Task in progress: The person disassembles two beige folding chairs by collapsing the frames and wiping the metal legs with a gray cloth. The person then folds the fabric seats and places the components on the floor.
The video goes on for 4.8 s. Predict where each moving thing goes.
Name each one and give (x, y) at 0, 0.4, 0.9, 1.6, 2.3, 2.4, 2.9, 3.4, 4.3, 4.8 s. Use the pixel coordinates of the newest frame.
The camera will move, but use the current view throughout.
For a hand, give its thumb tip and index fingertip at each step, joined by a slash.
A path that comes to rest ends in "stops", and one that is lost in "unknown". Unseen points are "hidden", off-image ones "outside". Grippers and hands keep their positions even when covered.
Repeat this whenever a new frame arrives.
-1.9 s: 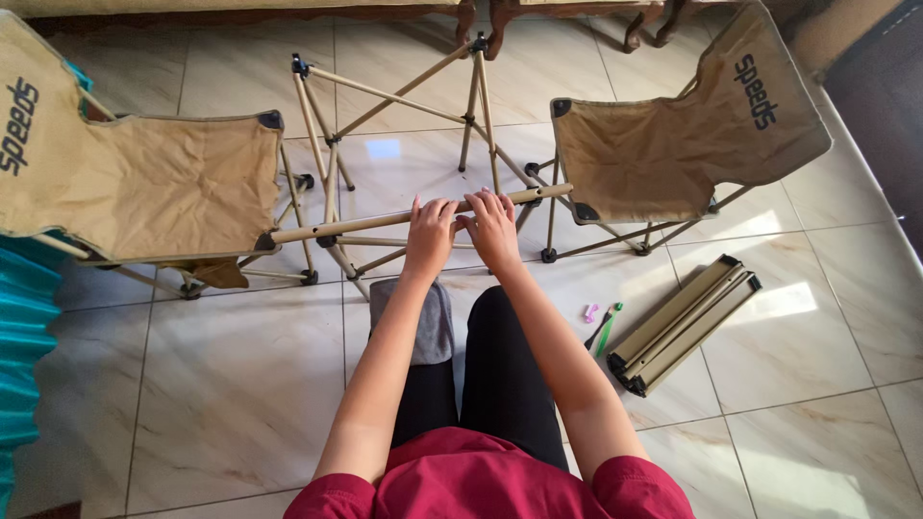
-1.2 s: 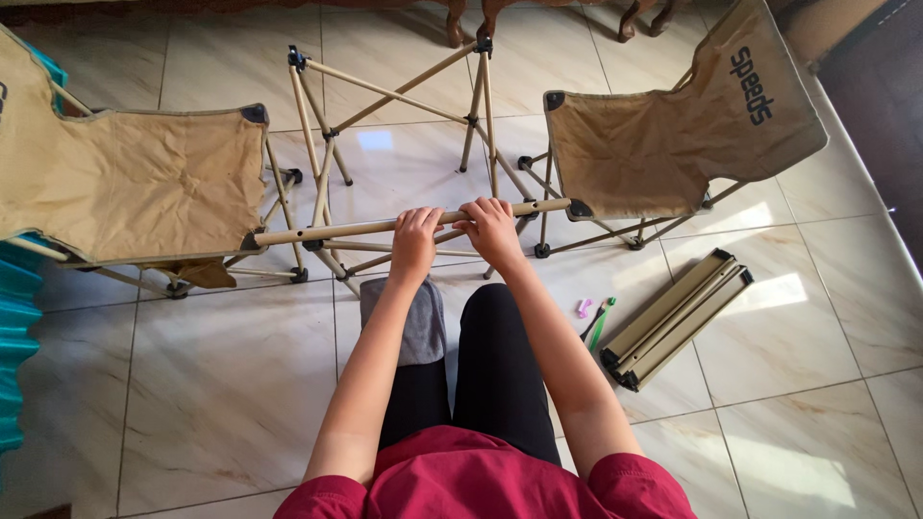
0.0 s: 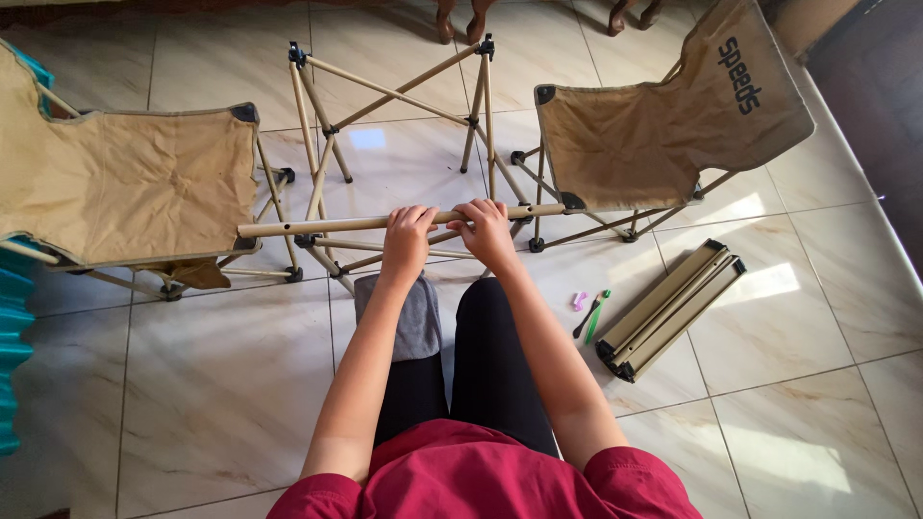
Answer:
beige metal pole: (402, 221) (411, 220) (396, 210) (407, 219) (394, 216) (392, 216) (387, 217) (383, 209) (392, 226) (394, 223)
left hand: (434, 225)/(438, 209) (432, 228)/(429, 208) (436, 218)/(435, 203) (435, 226)/(431, 211) (439, 222)/(436, 208) (437, 222)/(433, 209) (427, 233)/(417, 228) (466, 244)/(463, 237) (454, 227)/(458, 215) (452, 227)/(459, 216)
right hand: (450, 223)/(457, 213) (467, 221)/(471, 205) (476, 219)/(476, 203) (480, 219)/(476, 206) (480, 220)/(476, 206) (478, 220)/(473, 207) (467, 226)/(466, 211) (467, 222)/(464, 209) (549, 220)/(549, 211) (548, 221)/(544, 217)

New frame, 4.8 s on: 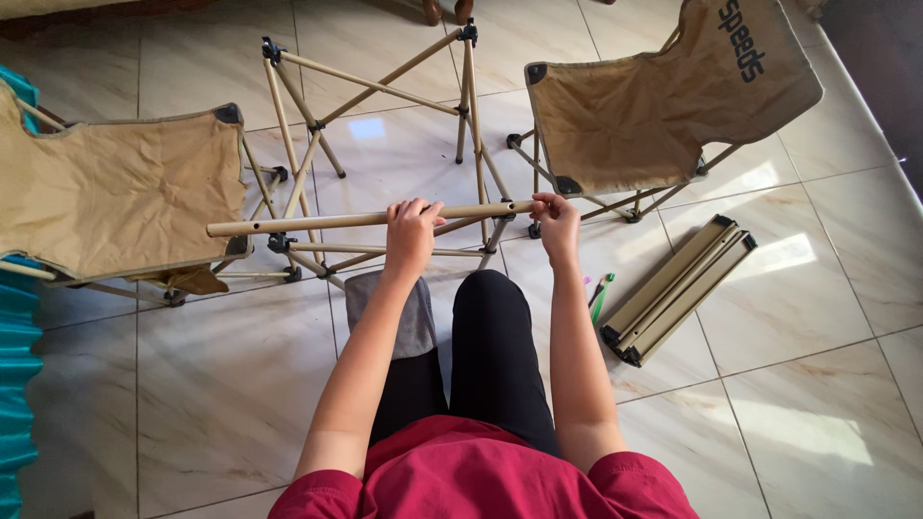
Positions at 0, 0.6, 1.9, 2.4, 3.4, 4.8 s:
beige metal pole: (378, 218) (364, 219) (365, 222) (336, 213) (357, 181) (505, 157)
left hand: (437, 218)/(443, 205) (444, 215)/(443, 205) (429, 218)/(433, 210) (436, 212)/(438, 202) (422, 225)/(434, 218) (507, 248)/(505, 232)
right hand: (538, 202)/(534, 198) (533, 198)/(527, 194) (531, 201)/(527, 198) (534, 195)/(528, 190) (474, 258)/(472, 240) (518, 250)/(520, 234)

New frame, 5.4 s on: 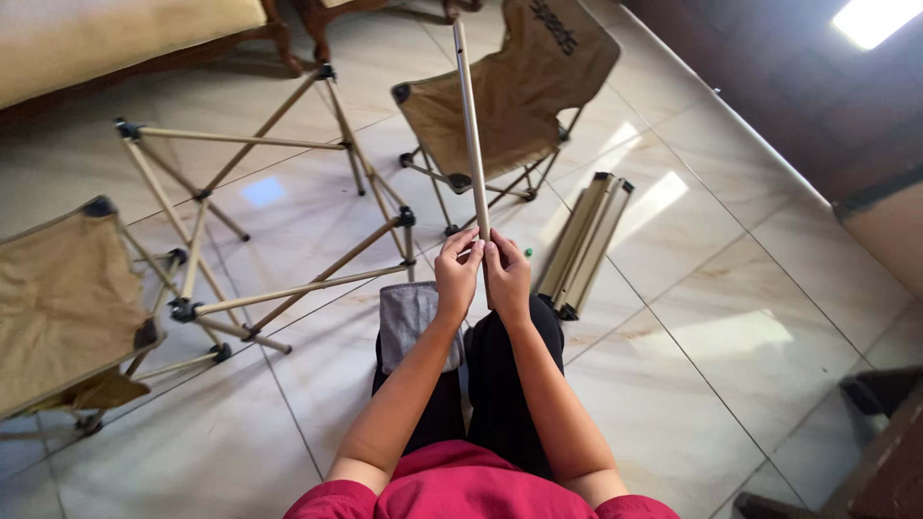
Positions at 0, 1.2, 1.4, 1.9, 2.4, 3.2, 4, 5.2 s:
beige metal pole: (475, 159) (586, 168) (591, 166) (625, 170) (608, 186) (568, 234) (558, 242) (546, 239)
left hand: (480, 241)/(477, 227) (582, 250)/(578, 240) (587, 250)/(585, 240) (611, 233)/(609, 223) (594, 229)/(592, 224) (553, 274)/(551, 269) (539, 286)/(538, 280) (531, 282)/(526, 279)
right hand: (490, 244)/(491, 229) (593, 256)/(594, 243) (597, 257)/(598, 245) (619, 239)/(621, 229) (599, 235)/(601, 230) (555, 281)/(556, 277) (541, 288)/(544, 285) (536, 292)/(540, 287)

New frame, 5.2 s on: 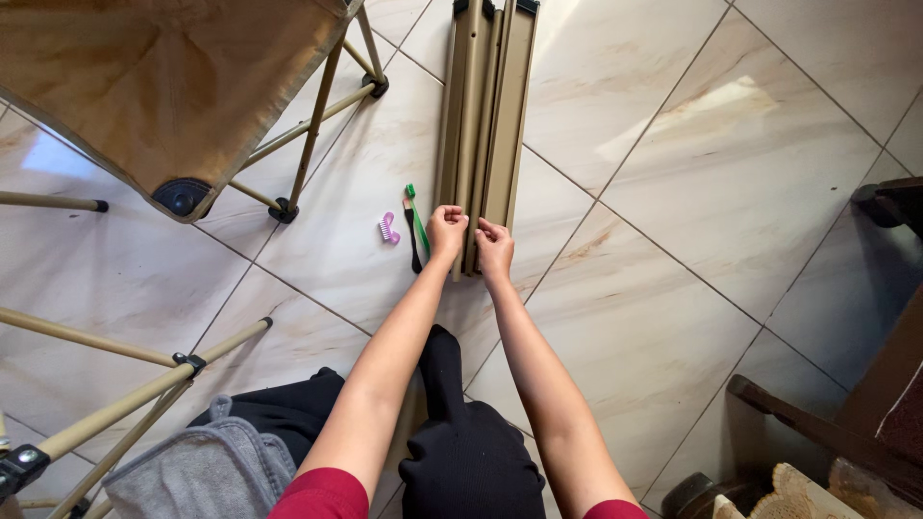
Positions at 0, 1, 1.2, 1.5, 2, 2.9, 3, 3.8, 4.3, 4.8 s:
left hand: (467, 214)/(459, 209) (464, 219)/(460, 219) (468, 221)/(464, 221) (463, 222)/(459, 222) (383, 268)/(383, 262) outside outside outside outside outside
right hand: (478, 229)/(481, 217) (478, 224)/(478, 219) (478, 223)/(479, 218) (476, 230)/(475, 224) (411, 275)/(408, 257) outside outside outside outside outside

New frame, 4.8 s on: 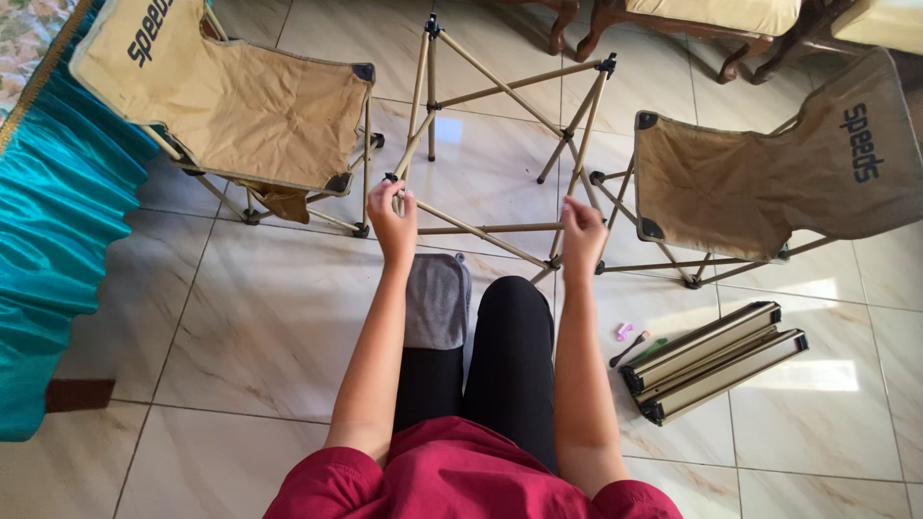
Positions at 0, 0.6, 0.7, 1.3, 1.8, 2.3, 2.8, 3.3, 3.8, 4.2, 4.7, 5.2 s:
beige folding table frame: (495, 151) (498, 151) (497, 150) (501, 144) (509, 139) (507, 137) (508, 137) (512, 141) (520, 146) (506, 150) (486, 154) (497, 167)
left hand: (408, 194)/(401, 185) (402, 191)/(381, 172) (401, 190)/(381, 172) (419, 193)/(398, 165) (433, 188)/(411, 163) (431, 184)/(410, 159) (426, 182)/(406, 161) (500, 161)/(483, 121) (569, 190)/(574, 159) (518, 173)/(532, 155) (446, 160)/(448, 142) (415, 195)/(416, 181)
right hand: (567, 207)/(566, 201) (589, 220)/(607, 206) (591, 218)/(611, 208) (571, 226)/(607, 201) (579, 217)/(615, 195) (578, 210)/(616, 195) (577, 202)/(589, 202) (574, 177)/(596, 181) (552, 188)/(566, 179) (532, 195)/(548, 177) (536, 200)/(538, 187) (513, 210)/(514, 199)

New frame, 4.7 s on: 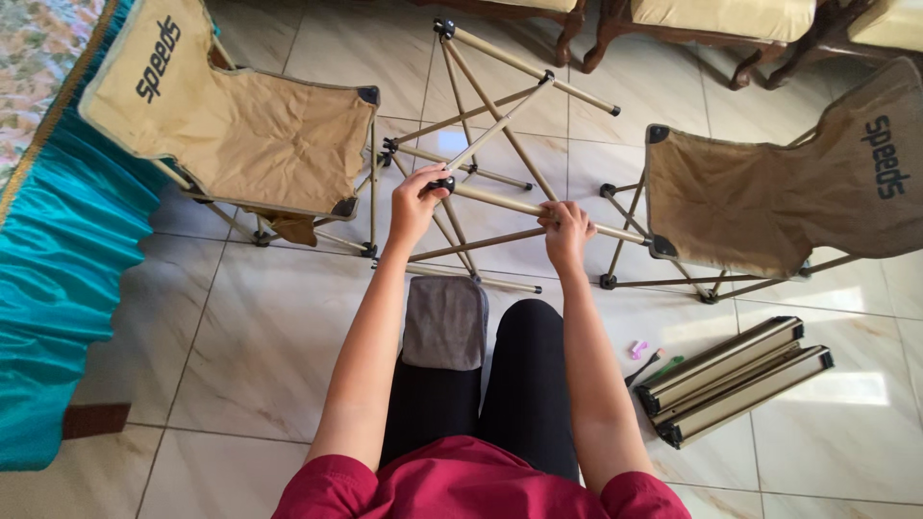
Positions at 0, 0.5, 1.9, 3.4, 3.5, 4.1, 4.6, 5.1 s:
beige folding table frame: (490, 173) (503, 183) (487, 169) (476, 185) (474, 186) (470, 194) (468, 204) (472, 208)
left hand: (445, 188)/(446, 171) (419, 219)/(419, 206) (465, 230)/(459, 217) (447, 238)/(441, 226) (447, 241)/(441, 229) (443, 246)/(439, 234) (443, 248)/(439, 238) (437, 246)/(432, 235)
right hand: (542, 221)/(543, 208) (519, 231)/(520, 220) (514, 246)/(518, 226) (489, 245)/(490, 236) (490, 245)/(491, 238) (483, 253)/(488, 241) (482, 256)/(490, 246) (489, 258)/(497, 252)

